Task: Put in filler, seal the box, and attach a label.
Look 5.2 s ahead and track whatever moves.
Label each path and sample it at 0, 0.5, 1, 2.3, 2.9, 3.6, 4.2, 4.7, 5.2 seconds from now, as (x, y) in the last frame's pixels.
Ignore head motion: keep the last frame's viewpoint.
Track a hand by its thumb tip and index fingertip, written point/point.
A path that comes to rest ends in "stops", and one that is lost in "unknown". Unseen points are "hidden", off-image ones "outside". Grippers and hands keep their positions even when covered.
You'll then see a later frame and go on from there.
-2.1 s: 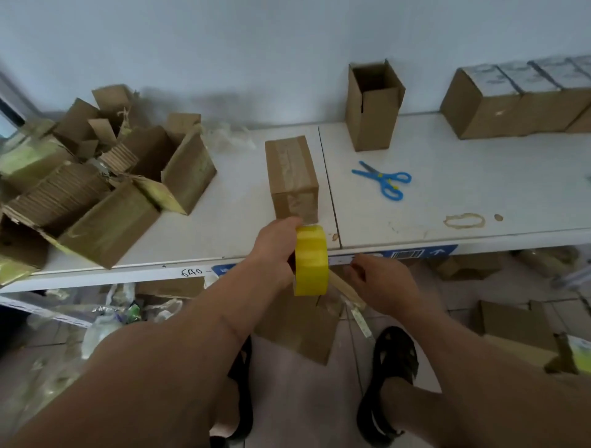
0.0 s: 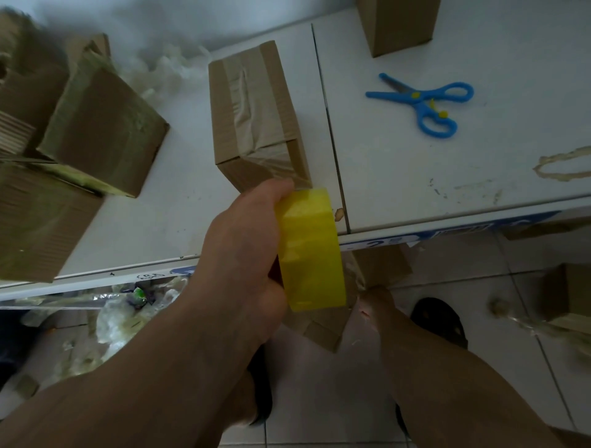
yellow tape roll: (309, 249) (308, 250) (305, 279) (300, 266) (292, 281) (300, 275) (297, 279) (297, 276) (283, 284)
pale utility knife: hidden hidden hidden (371, 289) (397, 295) (250, 218) (268, 201) (332, 186) (347, 195)
small shallow cardboard box: (377, 268) (370, 276) (365, 281) (365, 308) (374, 308) stops
left hand: (296, 168)/(308, 169) (292, 177)/(285, 185) (280, 203)/(281, 206) (266, 198)/(271, 195) (262, 211)/(277, 218) (266, 202)/(274, 198) (260, 205)/(267, 201) (265, 202)/(271, 198) (263, 205)/(266, 206)

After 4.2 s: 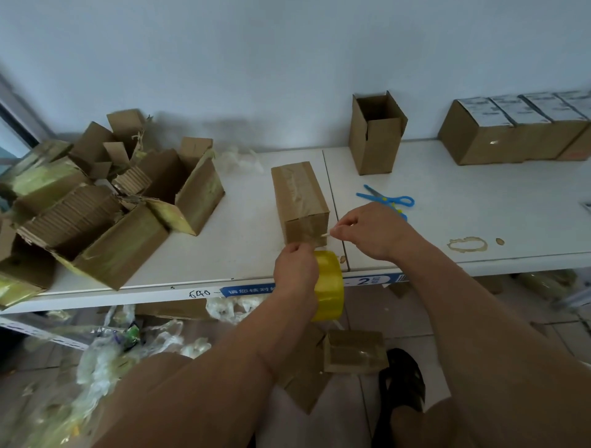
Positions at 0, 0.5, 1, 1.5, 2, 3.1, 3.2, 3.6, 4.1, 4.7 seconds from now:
yellow tape roll: (327, 285) (324, 286) (319, 287) (315, 291) (282, 279) (271, 263) (272, 263) (272, 262) (221, 233) (223, 234)
taped cardboard box: (300, 203) (300, 203) (300, 203) (300, 203) (299, 199) (291, 191) (291, 191) (291, 191) (291, 191) (299, 192)
pale utility knife: (327, 235) (344, 238) (352, 245) hidden hidden (359, 244) stops
left hand: (304, 243)/(307, 243) (308, 242)/(307, 243) (308, 243)/(309, 244) (305, 244)/(308, 245) (276, 231)/(281, 232) (265, 227)/(261, 215) (268, 227)/(270, 222) (264, 223)/(266, 224) (244, 210)/(245, 217) (315, 166)/(296, 159)
right hand: (330, 225)/(334, 229) (350, 234)/(356, 237) (356, 226)/(360, 229) (304, 222)/(302, 203) (295, 226)/(301, 202) (276, 221)/(273, 229) (276, 221)/(271, 229) (275, 220)/(272, 228) (302, 201)/(307, 188) (286, 220)/(314, 181)

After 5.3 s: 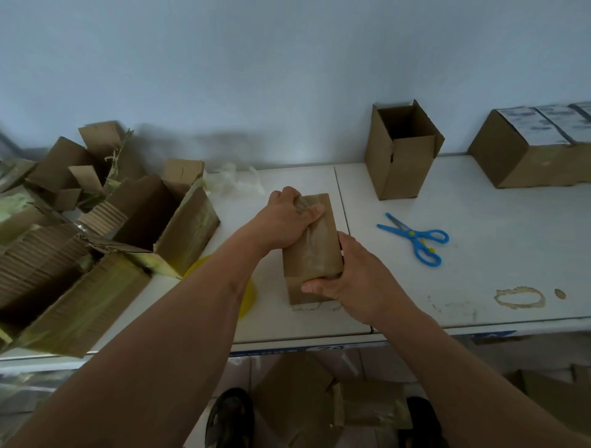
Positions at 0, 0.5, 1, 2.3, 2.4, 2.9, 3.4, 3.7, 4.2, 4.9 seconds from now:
taped cardboard box: (312, 249) (299, 265) (299, 264) (308, 267) stops
white shipping label: hidden hidden hidden hidden outside outside outside outside outside (442, 237)
left hand: (323, 202)/(301, 195) (314, 197)/(304, 219) (310, 201)/(305, 209) (325, 204)/(316, 194) (354, 218)/(347, 211) (541, 280)/(517, 270) outside outside outside (417, 234)/(397, 233)
right hand: (298, 284)/(326, 231) (308, 247)/(308, 255) (308, 244)/(312, 236) (343, 254)/(344, 248) (372, 258)/(372, 253) (569, 287)/(558, 280) outside outside outside (490, 232)/(485, 234)

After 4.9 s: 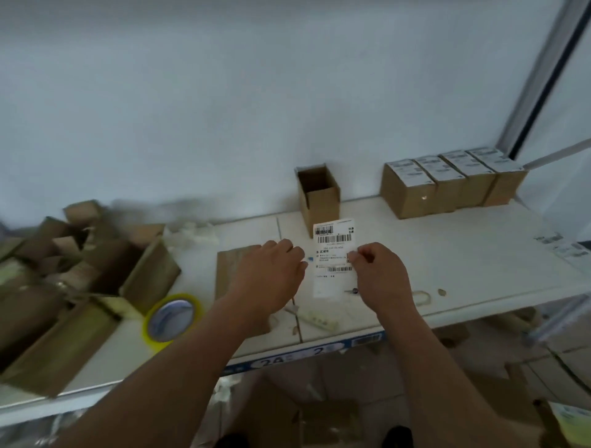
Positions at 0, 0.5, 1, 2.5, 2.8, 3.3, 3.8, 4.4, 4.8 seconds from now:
white shipping label: (334, 258) (258, 266) (244, 275) (246, 261) (246, 259) (249, 258) (245, 277) (234, 250) (254, 236)
left hand: (305, 256)/(298, 258) (213, 261)/(208, 256) (219, 271)/(221, 270) (210, 262)/(218, 269) (210, 262)/(218, 269) (211, 258)/(220, 268) (206, 243)/(213, 254) (193, 248)/(199, 252) (223, 258)/(224, 262)
right hand: (355, 250)/(355, 252) (268, 254)/(270, 252) (252, 260)/(256, 258) (254, 251)/(257, 250) (253, 249)/(256, 250) (256, 247)/(258, 250) (250, 257)/(247, 259) (251, 252)/(246, 259) (265, 243)/(263, 246)

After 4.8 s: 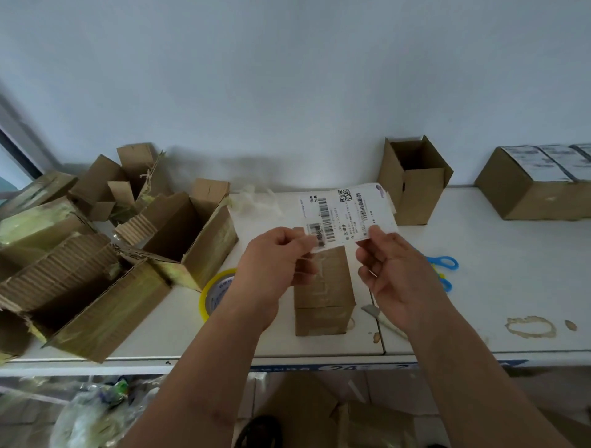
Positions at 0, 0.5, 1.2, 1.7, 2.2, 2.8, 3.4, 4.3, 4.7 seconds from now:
white shipping label: (348, 216) (354, 223) (342, 220) (345, 270) (343, 250) (337, 247) (318, 260) (318, 263) (318, 272)
left hand: (311, 238)/(311, 244) (288, 224)/(298, 237) (297, 231)/(307, 244) (308, 246)/(315, 256) (274, 220)/(283, 229) (291, 268)/(300, 275) (298, 269)/(300, 276) (305, 284)/(295, 276) (307, 287)/(296, 288)
right hand: (367, 228)/(363, 231) (383, 221)/(373, 212) (366, 225)/(361, 222) (358, 247)/(354, 241) (365, 247)/(366, 250) (359, 244)/(360, 249) (340, 253)/(346, 254) (329, 243)/(348, 227) (283, 232)/(307, 224)

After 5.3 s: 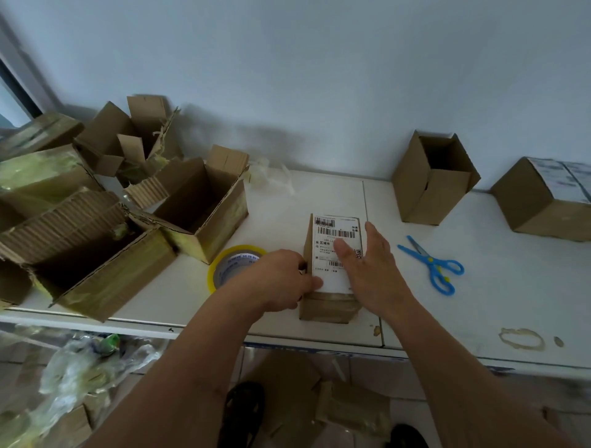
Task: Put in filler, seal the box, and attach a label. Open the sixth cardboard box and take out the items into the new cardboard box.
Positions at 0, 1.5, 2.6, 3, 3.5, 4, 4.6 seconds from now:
taped cardboard box: (331, 270) (334, 268) (338, 270) (358, 262) (463, 264) (520, 229) (501, 209)
white shipping label: (336, 254) (336, 254) (342, 254) (371, 250) (493, 248) (555, 209) (526, 195)
left hand: (322, 276)/(314, 272) (318, 275)/(311, 273) (319, 273)/(314, 278) (342, 266)/(345, 266) (445, 263)/(437, 253) (497, 241)/(492, 234) (497, 235)/(486, 229)
right hand: (331, 240)/(357, 224) (324, 208)/(334, 214) (342, 254)/(347, 260) (364, 278)/(366, 262) (499, 280)/(494, 273) (567, 225)/(557, 235) (548, 198)/(521, 229)

